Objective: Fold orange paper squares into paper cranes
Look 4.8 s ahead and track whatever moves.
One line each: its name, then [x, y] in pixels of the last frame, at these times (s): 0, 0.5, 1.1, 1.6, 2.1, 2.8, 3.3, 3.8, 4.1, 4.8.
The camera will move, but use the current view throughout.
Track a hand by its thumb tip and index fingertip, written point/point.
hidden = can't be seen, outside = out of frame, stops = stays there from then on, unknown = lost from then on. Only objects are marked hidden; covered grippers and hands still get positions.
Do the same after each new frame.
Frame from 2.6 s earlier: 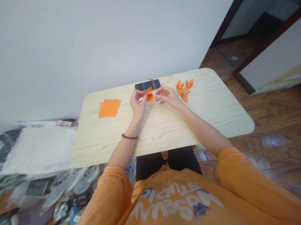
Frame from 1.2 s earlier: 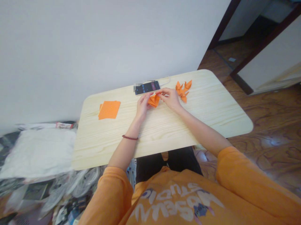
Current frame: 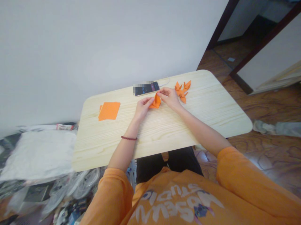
right hand: [157, 94]/[158, 94] [156, 92]/[157, 94] [156, 94]/[158, 94] [155, 96]/[156, 96] [154, 95]/[156, 97] [153, 97]/[155, 100] stops

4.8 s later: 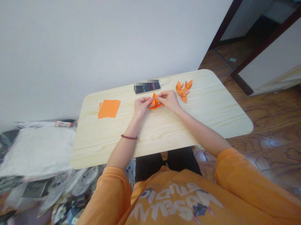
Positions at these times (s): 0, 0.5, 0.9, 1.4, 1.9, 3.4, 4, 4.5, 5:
right hand: [156, 98]/[155, 99] [156, 97]/[156, 99] [155, 96]/[156, 97] [156, 95]/[156, 98] [156, 93]/[156, 97] [156, 97]/[157, 99] [156, 98]/[157, 99] [158, 94]/[158, 96] [160, 92]/[160, 95]

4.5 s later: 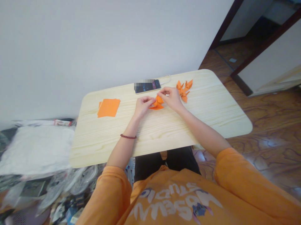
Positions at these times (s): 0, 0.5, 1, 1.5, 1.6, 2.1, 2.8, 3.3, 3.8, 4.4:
partly folded orange paper: [158, 103] [158, 101] [156, 99] [153, 99] [153, 99] [153, 99] [153, 100] [153, 98] [151, 93] [154, 94]
left hand: [156, 100]/[155, 101] [155, 100]/[155, 100] [152, 95]/[152, 95] [152, 96]/[148, 94] [152, 96]/[148, 94] [153, 95]/[148, 95] [154, 95]/[149, 96] [153, 94]/[149, 94] [148, 90]/[147, 87] [156, 97]/[149, 89]
right hand: [158, 93]/[158, 95] [160, 91]/[160, 94] [161, 89]/[161, 92] [158, 94]/[157, 94] [158, 95]/[156, 95] [155, 95]/[153, 95] [156, 96]/[155, 97] [155, 95]/[152, 95] [155, 94]/[149, 89] [157, 91]/[157, 91]

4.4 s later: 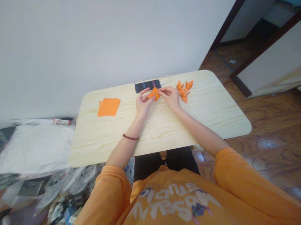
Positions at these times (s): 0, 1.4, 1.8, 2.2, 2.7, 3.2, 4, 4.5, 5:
left hand: [156, 97]/[149, 89] [152, 95]/[145, 90] [153, 97]/[148, 92] [151, 96]/[147, 92] [150, 95]/[145, 93] [150, 94]/[145, 92] [155, 96]/[151, 94] stops
right hand: [157, 91]/[157, 91] [157, 90]/[160, 92] [156, 94]/[158, 95] [156, 96]/[156, 99] [152, 99]/[154, 96] [152, 99]/[155, 96] [154, 95]/[156, 95] stops

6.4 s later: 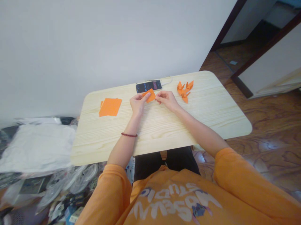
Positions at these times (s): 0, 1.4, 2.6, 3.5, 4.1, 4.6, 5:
partly folded orange paper: [150, 96] [153, 98] [156, 97] stops
left hand: [150, 93]/[147, 94] [151, 97]/[150, 94] [153, 98]/[154, 95] [156, 97]/[156, 96] stops
right hand: [153, 97]/[156, 99] [155, 99]/[156, 94] [157, 93]/[159, 94] [158, 96]/[160, 95] [155, 96]/[160, 95] [157, 94]/[158, 94] [156, 97]/[159, 95]

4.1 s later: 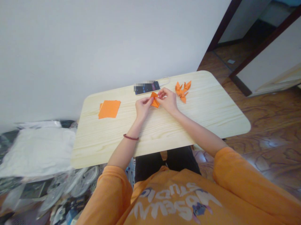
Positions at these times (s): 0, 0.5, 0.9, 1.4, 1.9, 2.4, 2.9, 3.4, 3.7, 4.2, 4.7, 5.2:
right hand: [154, 97]/[158, 96] [155, 95]/[157, 95] [154, 98]/[157, 96] [154, 98]/[158, 97] [154, 97]/[156, 96] [154, 97]/[157, 96] [154, 98]/[157, 96] [154, 99]/[155, 96] [153, 100]/[156, 97] [153, 102]/[155, 100] [151, 104]/[153, 101] [150, 104]/[152, 101]

